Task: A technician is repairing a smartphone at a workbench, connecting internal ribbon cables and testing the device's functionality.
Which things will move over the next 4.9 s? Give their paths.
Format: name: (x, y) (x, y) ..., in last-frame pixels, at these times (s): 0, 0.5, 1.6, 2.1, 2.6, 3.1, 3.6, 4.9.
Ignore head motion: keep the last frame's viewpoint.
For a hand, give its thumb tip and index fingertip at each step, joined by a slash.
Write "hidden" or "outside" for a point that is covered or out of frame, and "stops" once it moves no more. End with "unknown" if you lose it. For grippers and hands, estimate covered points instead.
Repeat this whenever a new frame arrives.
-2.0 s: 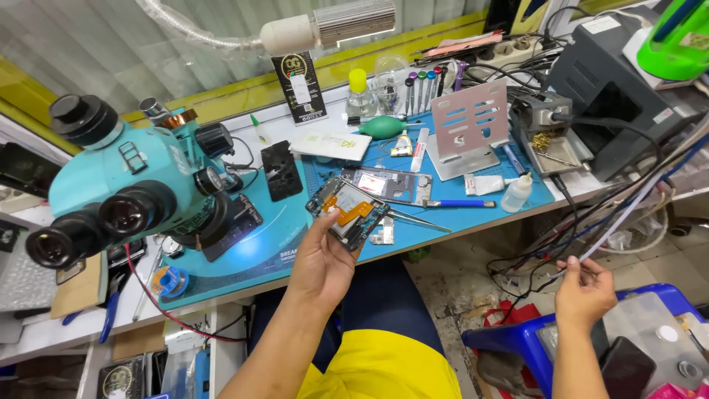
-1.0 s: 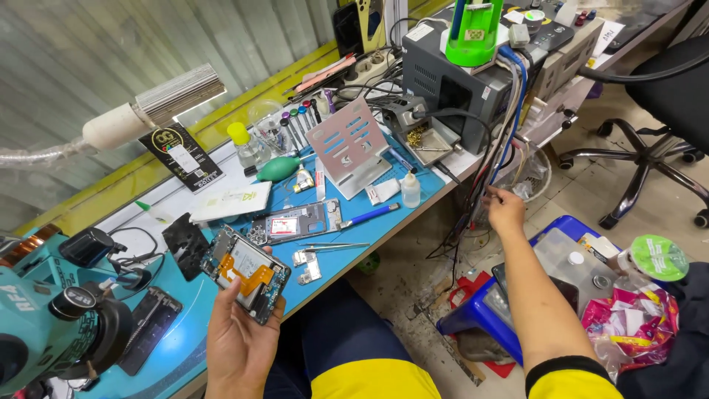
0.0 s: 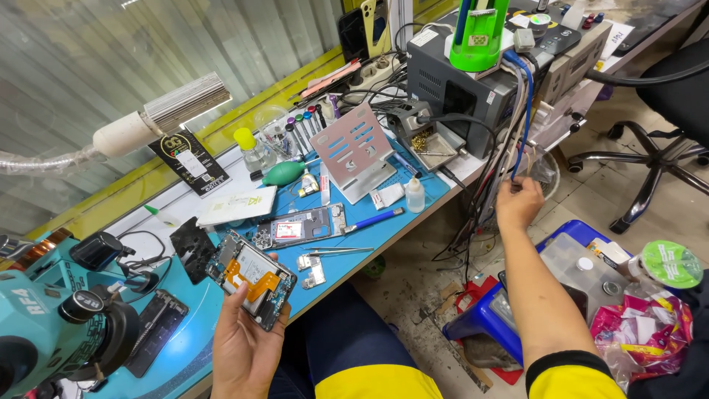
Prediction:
opened smartphone with orange ribbon cable: (251, 279) (286, 274) hidden (394, 280) (319, 242) (268, 273) (248, 286) (260, 286)
phone motherboard: (226, 257) (259, 256) hidden (373, 248) (293, 219) (232, 264) (211, 278) (219, 272)
white charging cable: hidden hidden hidden (478, 230) (449, 305) (494, 284) (411, 311) (442, 270)
blue cable: (526, 122) (523, 137) hidden hidden (498, 150) stops
left hand: (241, 282)/(244, 263) (280, 281)/(275, 260) (335, 227)/(336, 212) (397, 277)/(404, 259) (307, 245)/(319, 224) (282, 283)/(262, 256) (276, 301)/(243, 273) (300, 305)/(253, 271)

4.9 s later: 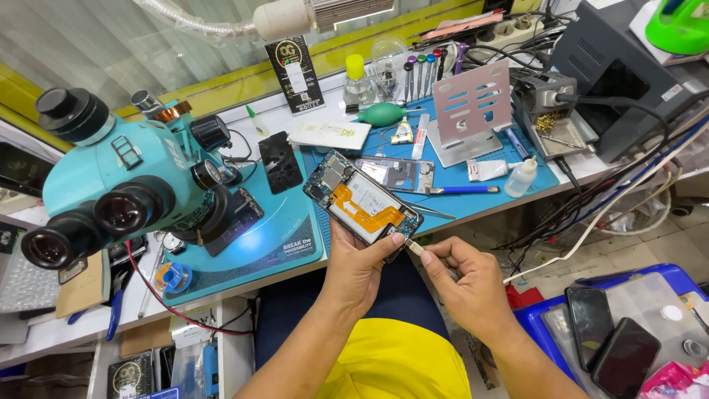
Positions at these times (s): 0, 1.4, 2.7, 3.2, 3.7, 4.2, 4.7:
opened smartphone with orange ribbon cable: (362, 206) (389, 210) (413, 224) (421, 237) (434, 265) (423, 221) (426, 223)
phone motherboard: (330, 180) (359, 182) (374, 200) (383, 221) (392, 262) hidden hidden
white charging cable: (567, 253) (583, 244) (602, 243) (603, 242) (589, 233) (578, 241) (577, 241)
left hand: (400, 236)/(355, 191) (430, 252)/(387, 206) (445, 286)/(420, 225) (402, 245)/(402, 222) (397, 243)/(397, 213) (404, 209)/(401, 205) (406, 209)/(404, 207)
right hand: (425, 256)/(421, 259) (441, 266)/(440, 275) (473, 260)/(472, 252) (493, 262)/(486, 257) (482, 274)/(492, 261) (438, 270)/(437, 256) (435, 270)/(438, 260)

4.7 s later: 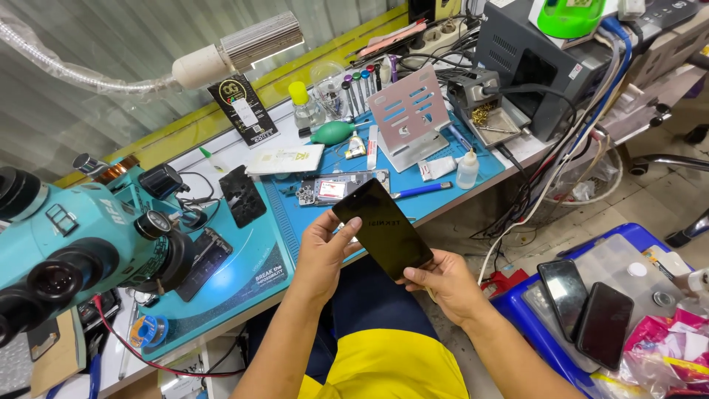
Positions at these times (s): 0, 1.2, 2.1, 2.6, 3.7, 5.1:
opened smartphone with orange ribbon cable: (383, 229) (381, 265) (385, 268) (388, 269) (396, 277) (407, 255)
white charging cable: (525, 219) (530, 217) (532, 220) (532, 220) (537, 219) (539, 215)
left hand: (359, 220)/(357, 219) (349, 255)/(347, 249) (359, 264)/(353, 258) (366, 269)/(358, 258) (378, 285)/(373, 273) (394, 253)/(388, 249)
right hand: (403, 273)/(404, 262) (449, 266)/(437, 259) (434, 278)/(441, 273) (441, 278)/(440, 273) (435, 282)/(440, 274) (433, 275)/(444, 267)

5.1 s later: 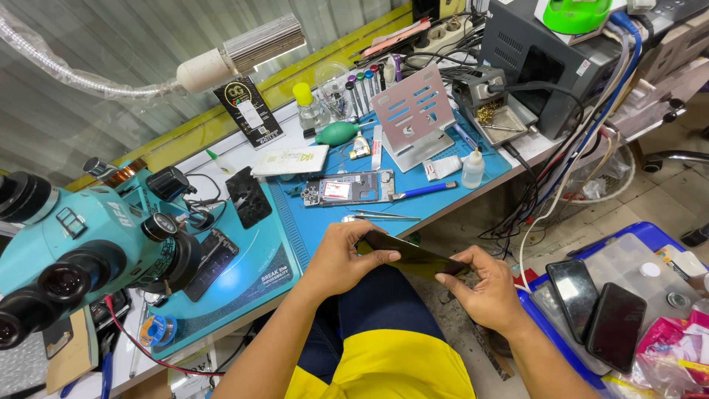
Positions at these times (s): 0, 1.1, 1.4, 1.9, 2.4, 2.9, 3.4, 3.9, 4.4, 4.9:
opened smartphone with orange ribbon cable: (413, 255) (416, 252) (415, 252) (414, 250) (407, 233) (359, 238) (361, 240) (357, 237) (346, 233) (314, 238)
phone motherboard: hidden hidden hidden hidden hidden (324, 229) (328, 229) (327, 227) (315, 222) (283, 227)
white charging cable: (548, 214) (551, 213) (550, 213) (550, 214) (555, 221) (526, 224) (508, 231) (481, 241) (477, 244) (500, 226)
left hand: (399, 253)/(394, 250) (402, 252)/(398, 246) (403, 251)/(396, 246) (402, 251)/(399, 245) (391, 235)/(355, 196) (390, 250)/(368, 220) (403, 259)/(368, 234) (399, 260)/(372, 237) (387, 258)/(362, 236) (352, 257)/(332, 234)
right hand: (440, 275)/(451, 267) (440, 275)/(453, 269) (440, 274)/(453, 268) (441, 273)/(453, 266) (451, 252)/(453, 252) (425, 271)/(413, 245) (412, 271)/(416, 260) (414, 266)/(418, 259) (412, 266)/(413, 255) (448, 293)/(453, 295)

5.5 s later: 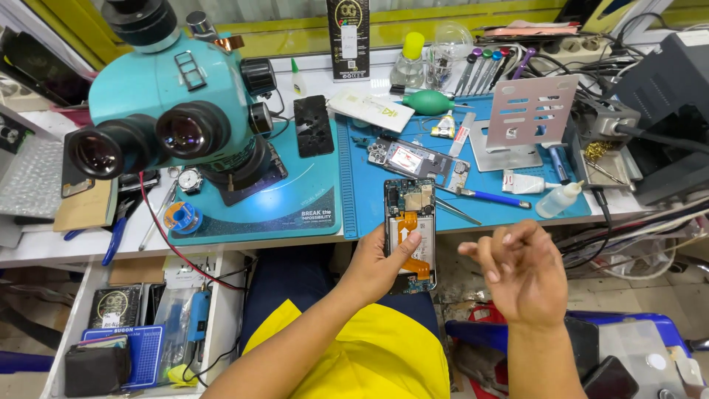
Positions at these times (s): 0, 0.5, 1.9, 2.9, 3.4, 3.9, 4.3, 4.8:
opened smartphone with orange ribbon cable: (410, 235) (421, 240) (416, 241) (425, 250) stops
phone motherboard: (411, 199) (423, 205) (417, 204) (428, 213) (432, 215) (435, 217) (430, 217) (434, 221)
left hand: (416, 234)/(416, 234) (430, 241)/(424, 247) (428, 244)/(421, 238) (433, 250)/(429, 243) (416, 227)/(434, 236) (421, 225)/(441, 243) (429, 240)/(436, 244) (435, 274)/(430, 253)
right hand: (541, 239)/(508, 246) (540, 216)/(481, 232) (544, 215)/(490, 230) (543, 209)/(491, 226) (540, 213)/(491, 232) (540, 218)/(497, 235) (457, 235)/(468, 207) (445, 239)/(450, 208)

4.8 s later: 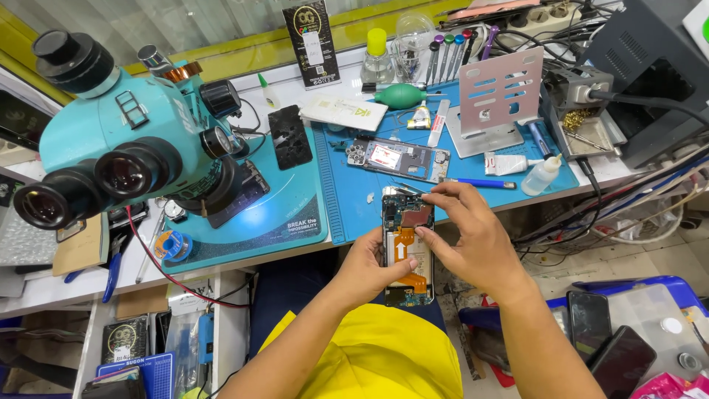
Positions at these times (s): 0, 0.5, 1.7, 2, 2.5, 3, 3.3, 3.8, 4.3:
opened smartphone with orange ribbon cable: (408, 246) (409, 246) (335, 193) (337, 125) (349, 113) (361, 119) stops
phone motherboard: (411, 213) (428, 205) (373, 215) (360, 217) (360, 217) (357, 206) (353, 208) (353, 213) (366, 115)
left hand: (417, 265)/(411, 245) (419, 264)/(412, 237) (313, 184)/(326, 178) (331, 143)/(323, 139) (358, 239)/(357, 178) (349, 223)/(323, 173) (347, 230)/(312, 166) (342, 234)/(325, 181) (310, 212)/(302, 216)
right hand: (423, 229)/(423, 198) (437, 217)/(446, 195) (345, 214)/(364, 167) (343, 165)/(352, 108) (360, 145)/(358, 104) (375, 222)/(368, 187) (373, 219)/(368, 183) (370, 232)/(361, 200) (367, 126)/(378, 106)

